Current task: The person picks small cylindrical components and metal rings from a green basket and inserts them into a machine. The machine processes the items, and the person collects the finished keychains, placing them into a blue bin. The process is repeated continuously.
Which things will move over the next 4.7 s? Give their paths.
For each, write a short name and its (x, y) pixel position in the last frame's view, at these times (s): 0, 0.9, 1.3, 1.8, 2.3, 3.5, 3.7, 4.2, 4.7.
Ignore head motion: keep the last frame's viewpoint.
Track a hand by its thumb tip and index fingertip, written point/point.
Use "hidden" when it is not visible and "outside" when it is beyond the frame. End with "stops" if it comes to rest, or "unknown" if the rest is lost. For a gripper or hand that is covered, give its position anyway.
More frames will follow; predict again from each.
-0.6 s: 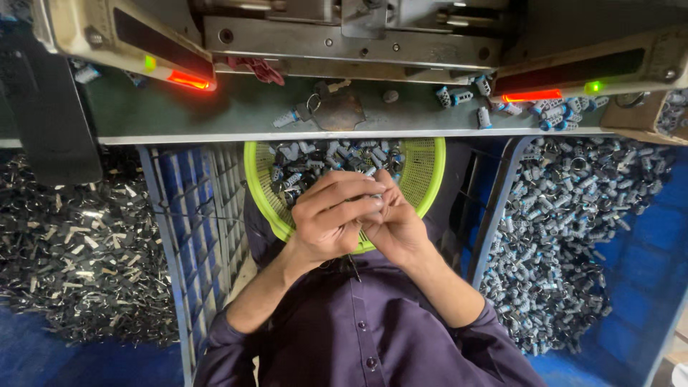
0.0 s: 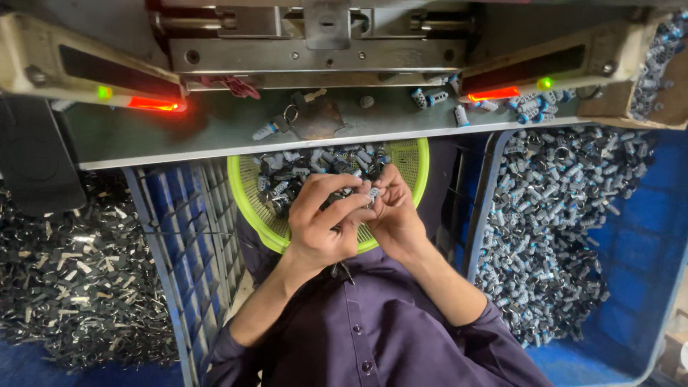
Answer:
grey and blue lock cylinder: (372, 196) (560, 163) hidden hidden hidden hidden hidden hidden hidden
grey and blue lock cylinder: hidden hidden hidden hidden hidden (405, 83) (345, 13) (349, 15) hidden
left hand: (365, 205)/(363, 198) (320, 136)/(323, 130) (308, 154)/(313, 146) (290, 196)/(288, 187) (352, 192)/(347, 181) (331, 185)/(338, 178) (307, 178)/(315, 171) (308, 178)/(313, 171) (334, 195)/(324, 175)
right hand: (374, 195)/(383, 186) (567, 163)/(578, 173) outside (376, 181)/(362, 162) (376, 191)/(367, 174) (389, 82)/(402, 81) (357, 4)/outside (344, 192)/(342, 176) (356, 184)/(348, 175)

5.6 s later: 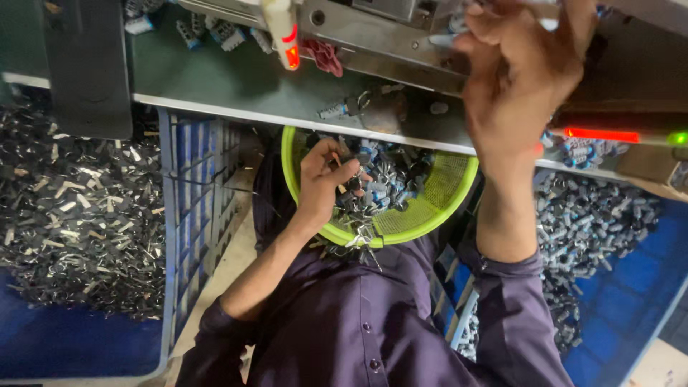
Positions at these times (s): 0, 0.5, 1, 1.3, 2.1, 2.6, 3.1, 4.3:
grey and blue lock cylinder: hidden (375, 190) (401, 184) (480, 145) hidden hidden hidden hidden
grey and blue lock cylinder: hidden hidden hidden hidden hidden (380, 197) (383, 197) (456, 28)
bunch of metal keys on rings: (342, 163) (341, 166) (345, 172) (346, 167) (340, 168) (345, 167) (347, 169) (346, 190)
left hand: (356, 164)/(346, 159) (356, 166)/(347, 161) (361, 172)/(349, 164) (357, 172)/(347, 161) (357, 169)/(347, 161) (356, 169)/(344, 161) (358, 171)/(352, 162) (366, 190)/(348, 189)
right hand: (485, 45)/(474, 44) (365, 195)/(379, 177) (404, 184)/(415, 183) (479, 143)/(500, 145) (407, 187)/(414, 179) (381, 203)/(380, 189) (394, 196)/(403, 202) (495, 43)/(475, 29)

